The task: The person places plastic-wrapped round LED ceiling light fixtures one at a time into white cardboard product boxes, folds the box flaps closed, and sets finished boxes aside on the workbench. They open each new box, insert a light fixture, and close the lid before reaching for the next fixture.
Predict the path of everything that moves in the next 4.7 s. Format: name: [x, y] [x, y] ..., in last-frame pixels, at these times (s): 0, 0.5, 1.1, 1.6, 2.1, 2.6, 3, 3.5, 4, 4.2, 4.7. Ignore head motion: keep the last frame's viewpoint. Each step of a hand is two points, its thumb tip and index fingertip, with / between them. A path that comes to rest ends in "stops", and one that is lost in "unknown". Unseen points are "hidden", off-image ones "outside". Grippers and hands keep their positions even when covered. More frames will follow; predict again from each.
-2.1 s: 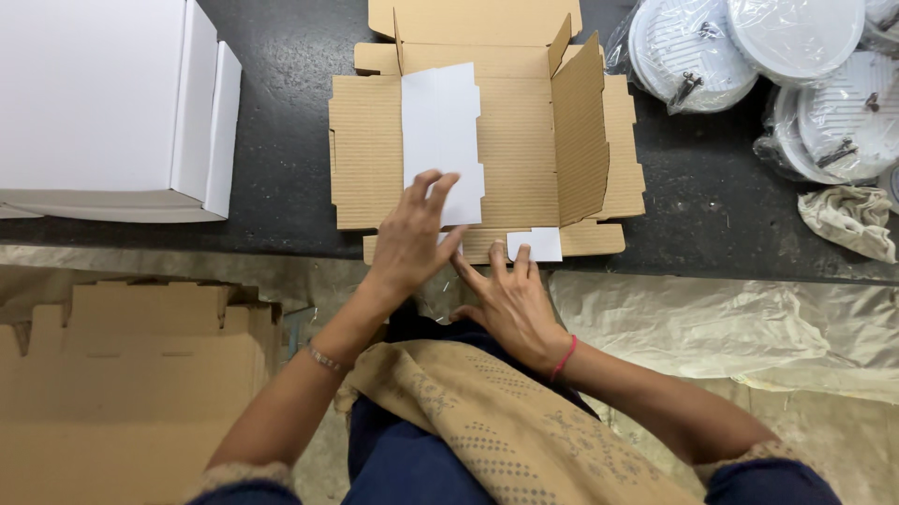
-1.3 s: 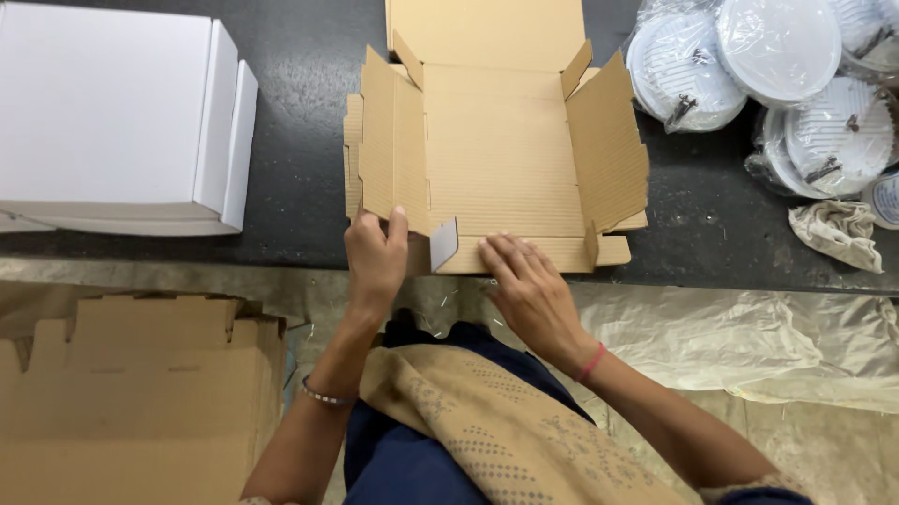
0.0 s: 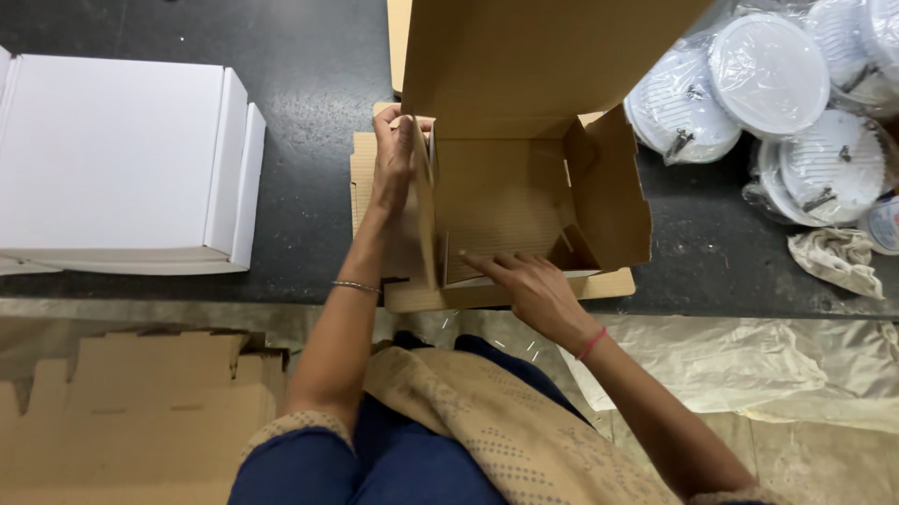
white cardboard product box: [506, 189] [514, 194] [508, 164] [532, 155] [502, 178] [469, 172] [471, 176] [471, 171] [462, 165] stops
left hand: [409, 110]/[409, 95] [460, 147]/[427, 123] [439, 157]/[399, 135] [527, 225]/[500, 207] [380, 160]/[430, 122] [513, 250]/[477, 244] [524, 288]/[481, 246] [506, 291]/[485, 266] [473, 225]/[453, 190] [482, 232]/[483, 227] [508, 228]/[482, 235]
right hand: [517, 289]/[470, 254] [504, 285]/[498, 278] [498, 252]/[493, 226] [532, 230]/[546, 222] [505, 280]/[506, 248] [567, 232]/[556, 220] [576, 239]/[545, 219] [596, 229]/[543, 224] [543, 190]/[511, 165] [541, 220]/[521, 200] [501, 233]/[522, 212]

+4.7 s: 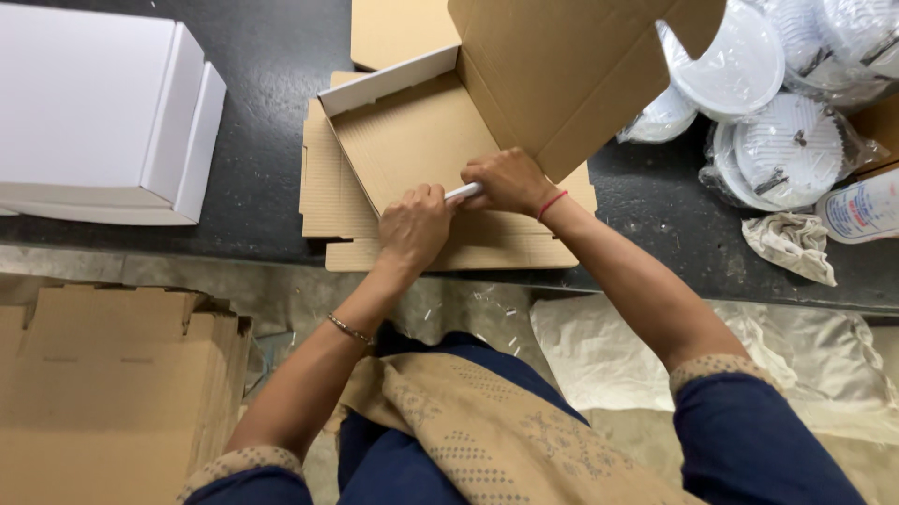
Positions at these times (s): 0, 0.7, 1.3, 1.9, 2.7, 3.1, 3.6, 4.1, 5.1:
white cardboard product box: [419, 137] [411, 129] [433, 134] [433, 134] [440, 130] [437, 139] [437, 143] [432, 78] [434, 54]
plastic-wrapped round LED light: [728, 62] [728, 62] [729, 50] [488, 113] [385, 107] [385, 107] hidden hidden hidden
left hand: [461, 199]/[437, 205] [491, 136]/[483, 95] [373, 202]/[360, 170] [281, 175]/[277, 162] outside [337, 97]/[340, 49] [370, 230]/[366, 153] [341, 45]/outside outside
right hand: [457, 205]/[479, 185] [518, 261]/[505, 254] [722, 83]/[731, 39] [545, 128]/[548, 131] outside [545, 115]/[530, 89] [504, 227]/[502, 155] [544, 56]/[572, 9] outside

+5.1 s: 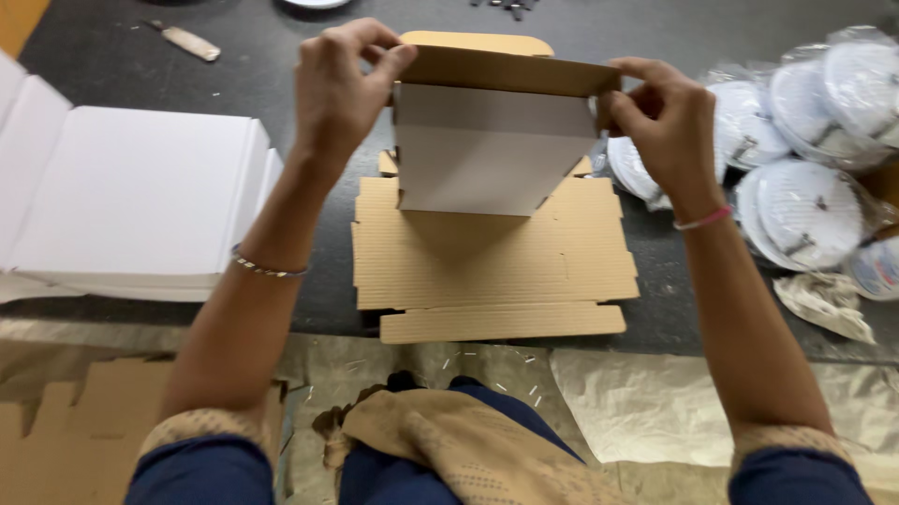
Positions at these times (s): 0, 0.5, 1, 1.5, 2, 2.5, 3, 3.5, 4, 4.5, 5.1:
white cardboard product box: [485, 140] [488, 136] [485, 147] [490, 146] [489, 177] [414, 228] [164, 164] [101, 190] [171, 178] stops
left hand: [409, 42]/[400, 40] [412, 78]/[401, 63] [398, 144]/[372, 115] [416, 225]/[402, 220] [452, 295]/[458, 267] [302, 283]/[334, 253] [208, 299]/[156, 297] [251, 265]/[151, 270] [339, 291]/[335, 281] [367, 302]/[339, 283] [379, 291]/[385, 278]
right hand: [613, 91]/[613, 59] [613, 113]/[612, 75] [602, 134]/[596, 125] [601, 132]/[597, 121] [672, 142]/[636, 141] [521, 216]/[500, 211] [258, 148]/[273, 160] [256, 170]/[266, 171] [410, 417]/[383, 378] [594, 276]/[636, 254] [611, 273]/[605, 268]

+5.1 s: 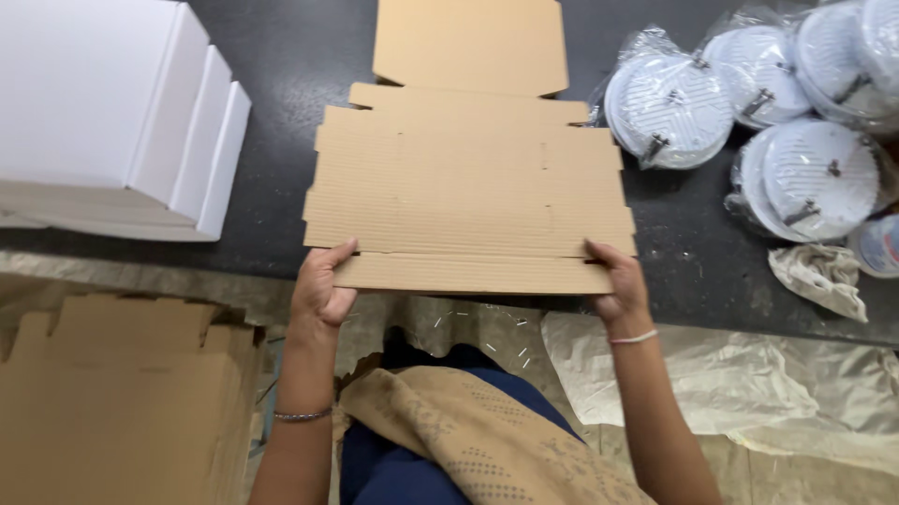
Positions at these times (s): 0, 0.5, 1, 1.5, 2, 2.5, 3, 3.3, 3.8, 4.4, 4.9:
white cardboard product box: [471, 182] [474, 190] [483, 191] [471, 200] [468, 198] [467, 195] [467, 195] [467, 195] [467, 197] stops
left hand: [349, 239]/[357, 227] [483, 275]/[460, 225] [409, 99]/[416, 126] [445, 160]/[433, 126] [400, 64]/[425, 102] [320, 140]/[340, 150] [272, 277]/[271, 269] [422, 343]/[414, 311] [415, 309]/[395, 284] [499, 265]/[506, 250] [428, 240]/[419, 222]
right hand: [597, 235]/[593, 230] [464, 246]/[496, 207] [552, 119]/[542, 129] [499, 165]/[524, 138] [563, 75]/[529, 119] [659, 204]/[614, 201] [611, 280]/[593, 277] [496, 338]/[505, 304] [493, 344]/[501, 301] [492, 351]/[495, 304] [474, 325]/[466, 293]

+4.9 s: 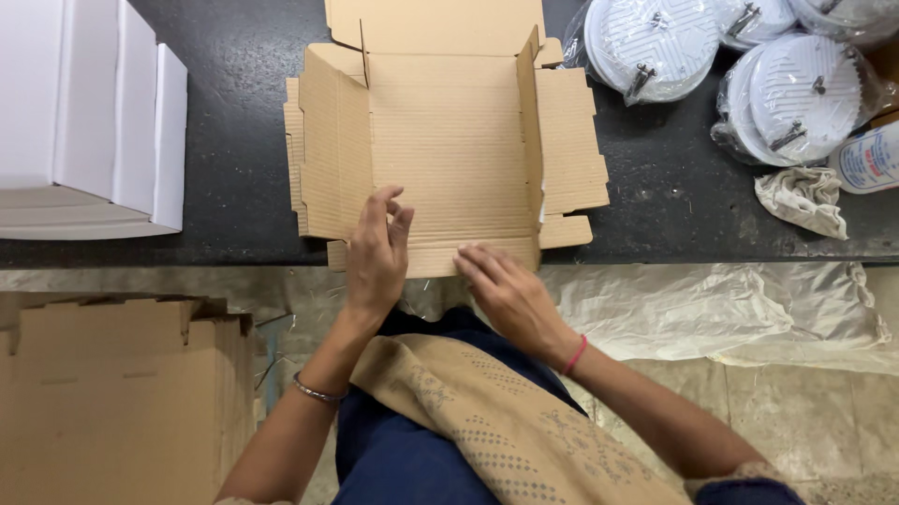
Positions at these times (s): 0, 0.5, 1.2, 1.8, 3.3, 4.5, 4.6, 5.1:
white cardboard product box: [449, 161] [456, 155] [445, 203] [449, 192] [465, 136] [411, 119] [409, 117] [423, 120]
left hand: [413, 206]/[401, 187] [245, 121]/[285, 108] [290, 89]/[352, 92] [298, 70]/[358, 75] [381, 113]/[347, 83] [290, 79]/[310, 10] [398, 137]/[371, 97] [408, 187]/[403, 191]
right hand: [471, 288]/[459, 257] [499, 230]/[487, 222] [576, 171]/[567, 151] [548, 32]/[513, 63] [425, 229]/[437, 187] [540, 167]/[520, 138] [569, 182]/[535, 144] [507, 199]/[498, 187]

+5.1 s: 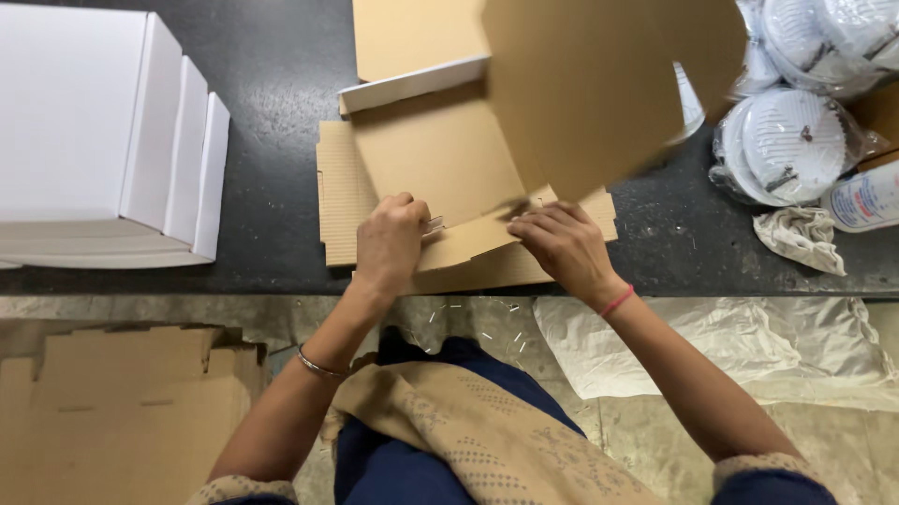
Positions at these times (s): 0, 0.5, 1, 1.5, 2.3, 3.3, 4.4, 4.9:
white cardboard product box: [442, 161] [445, 157] [445, 155] [441, 148] [422, 159] [445, 169] stops
plastic-wrapped round LED light: [654, 86] [654, 86] [654, 86] [654, 86] [654, 86] [511, 130] [443, 167] hidden
left hand: [427, 222]/[423, 225] [457, 252]/[444, 238] [445, 230]/[439, 232] [435, 209]/[439, 181] [495, 215]/[478, 195] [409, 229]/[404, 199] [379, 60]/outside [393, 271]/[377, 201]
right hand: [520, 234]/[512, 223] [541, 231]/[505, 213] [553, 218]/[511, 209] [518, 183]/[484, 164] [494, 208]/[506, 168] [577, 190]/[567, 134] [547, 62]/[546, 6] [524, 249]/[517, 183]

